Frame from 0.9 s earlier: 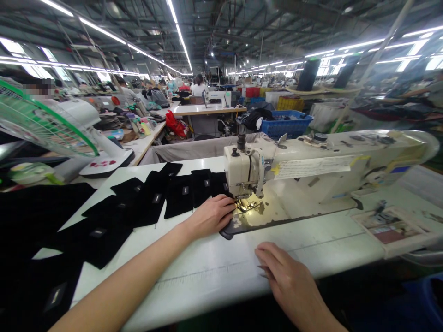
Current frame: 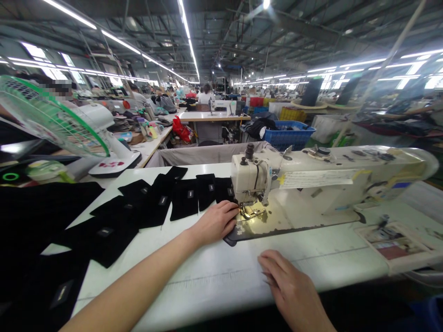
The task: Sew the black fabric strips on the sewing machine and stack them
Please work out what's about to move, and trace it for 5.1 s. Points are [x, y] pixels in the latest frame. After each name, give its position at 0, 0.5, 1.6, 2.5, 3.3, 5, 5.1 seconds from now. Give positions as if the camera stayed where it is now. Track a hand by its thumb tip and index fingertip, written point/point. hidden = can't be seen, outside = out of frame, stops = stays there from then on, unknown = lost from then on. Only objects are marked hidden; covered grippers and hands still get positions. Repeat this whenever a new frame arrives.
black fabric strip with label: [226, 194] [223, 217] [206, 270] [188, 201] [162, 211] [152, 182] [147, 194]
small thread snips: hidden hidden [228, 228] [199, 177] [170, 187] [141, 166] [132, 184]
left hand: [237, 220]/[242, 212] [225, 248]/[236, 239] [183, 304]/[196, 295] [175, 227]/[176, 228] [144, 238]/[150, 234] [155, 197]/[159, 193] [155, 211]/[157, 205]
right hand: [279, 277]/[258, 265] [277, 273]/[269, 268] [229, 230]/[228, 233] [198, 187]/[204, 180] [166, 194]/[171, 188] [141, 179]/[144, 174] [133, 190]/[136, 186]

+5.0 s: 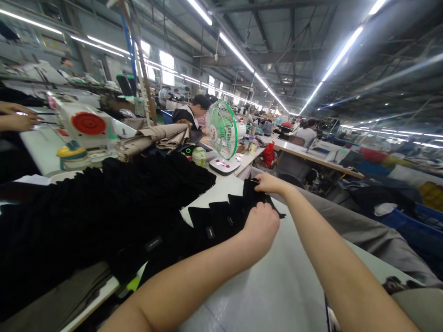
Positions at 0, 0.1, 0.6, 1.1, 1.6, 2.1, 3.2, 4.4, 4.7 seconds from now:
black fabric strip with label: [263, 203] [252, 209] [254, 206] [238, 213] [213, 233] [175, 282] [157, 256] [212, 288] [222, 293]
small thread snips: [256, 181] [243, 191] [245, 185] [228, 199] [209, 215] [184, 236] hidden hidden hidden
left hand: [267, 224]/[269, 221] [258, 235]/[260, 230] [261, 232]/[262, 224] [244, 244]/[246, 236] [221, 268]/[226, 256] outside/[169, 305] [123, 293]/[139, 255] [216, 287]/[211, 276] [225, 296]/[220, 285]
right hand: [252, 191]/[253, 187] [242, 197]/[243, 193] [240, 195]/[240, 188] [229, 202]/[230, 198] [204, 221]/[207, 214] [177, 244]/[184, 236] [181, 233]/[189, 227] [257, 316]/[239, 312] [267, 313]/[254, 312]

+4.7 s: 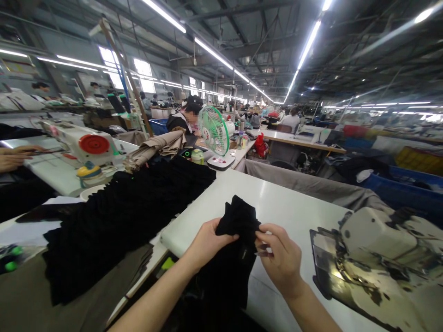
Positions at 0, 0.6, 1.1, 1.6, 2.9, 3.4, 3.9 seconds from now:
black fabric strip with label: [236, 235] [235, 226] [236, 226] [231, 228] [232, 197] [208, 176] [191, 161]
small thread snips: hidden [260, 261] [266, 244] [265, 245] hidden hidden hidden
left hand: [238, 237]/[234, 234] [225, 234]/[230, 228] [219, 234]/[231, 219] [208, 230]/[226, 215] [218, 178]/[228, 180] [218, 179]/[224, 183] [222, 180]/[226, 184]
right hand: [265, 238]/[256, 237] [250, 256]/[253, 240] [252, 236]/[250, 231] [244, 241]/[248, 231] [237, 197]/[236, 199] unknown

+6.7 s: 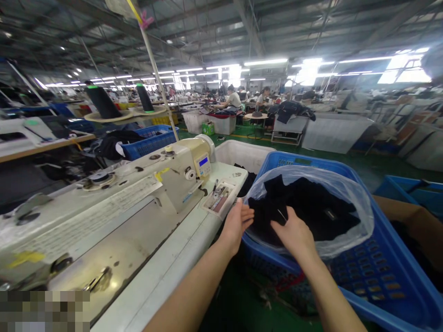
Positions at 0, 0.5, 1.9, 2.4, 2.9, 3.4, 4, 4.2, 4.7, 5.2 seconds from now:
stack of black fabric strips: [276, 212] [275, 216] [286, 256] [140, 331] [162, 278] [155, 277] [151, 249] [158, 247] stops
black fabric strip with label: hidden hidden hidden hidden [124, 327] outside outside outside outside outside
small thread snips: [282, 216] [277, 221] hidden hidden hidden hidden hidden [192, 243] [186, 252] outside
left hand: [239, 199]/[252, 208] [261, 215]/[263, 218] [246, 231]/[265, 241] [125, 304]/[136, 311] [108, 310]/[115, 303] outside outside/[98, 323] [142, 306]/[132, 262] outside/[103, 309] outside
right hand: [275, 218]/[282, 210] [264, 222]/[280, 209] [303, 291]/[295, 287] outside [200, 274]/[196, 295] [195, 273]/[178, 288] [191, 234]/[168, 237] [188, 237]/[171, 229] [166, 260]/[165, 243] outside

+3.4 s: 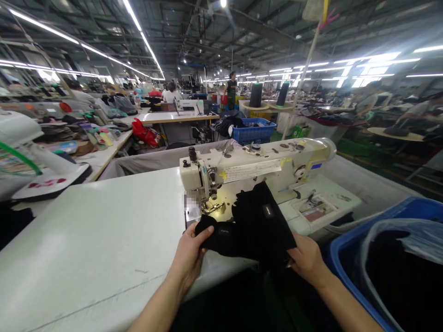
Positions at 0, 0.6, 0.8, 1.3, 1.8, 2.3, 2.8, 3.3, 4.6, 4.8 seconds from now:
stack of black fabric strips: [264, 224] [255, 204] [259, 206] stops
black fabric strip with label: [221, 237] [226, 259] [245, 258] [231, 253] [208, 282] [203, 278] [200, 264] [197, 258] [197, 248] [196, 248]
small thread snips: hidden hidden [300, 223] [297, 225] [246, 286] [245, 285] [233, 289] [227, 306] [221, 286] [220, 286]
left hand: [215, 227]/[208, 224] [233, 249]/[231, 222] [251, 234]/[248, 204] [234, 224]/[235, 217] [196, 240]/[195, 229] [202, 226]/[200, 227] [201, 217]/[204, 218] [199, 223]/[202, 224] [199, 218]/[204, 216] [199, 217]/[204, 216]
right hand: [291, 246]/[276, 244] [284, 214]/[266, 204] [295, 215]/[286, 200] [280, 219]/[278, 207] [233, 284]/[234, 291] [223, 294]/[224, 281] [220, 285]/[215, 281] [231, 282]/[213, 278] [222, 271]/[212, 271] [222, 270]/[211, 272]

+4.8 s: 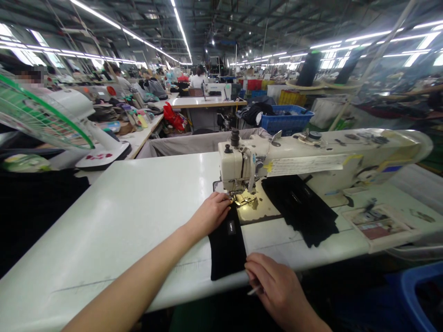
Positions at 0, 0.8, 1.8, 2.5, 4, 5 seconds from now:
black fabric strip with label: [227, 240] [226, 228] [226, 219] [223, 205] [217, 187] [213, 186]
black fabric strip with label: hidden hidden hidden hidden [351, 235] [273, 242]
small thread snips: [255, 290] [253, 294] [251, 270] [247, 245] [412, 259] [317, 248]
left hand: [229, 207]/[234, 206] [230, 257]/[243, 252] [236, 266]/[248, 256] [235, 243]/[243, 235] [230, 208]/[234, 205] [225, 207]/[231, 201]
right hand: [257, 272]/[245, 270] [262, 279]/[245, 270] [259, 267]/[243, 255] [253, 241]/[241, 234] [384, 231]/[376, 215] [293, 234]/[289, 227]

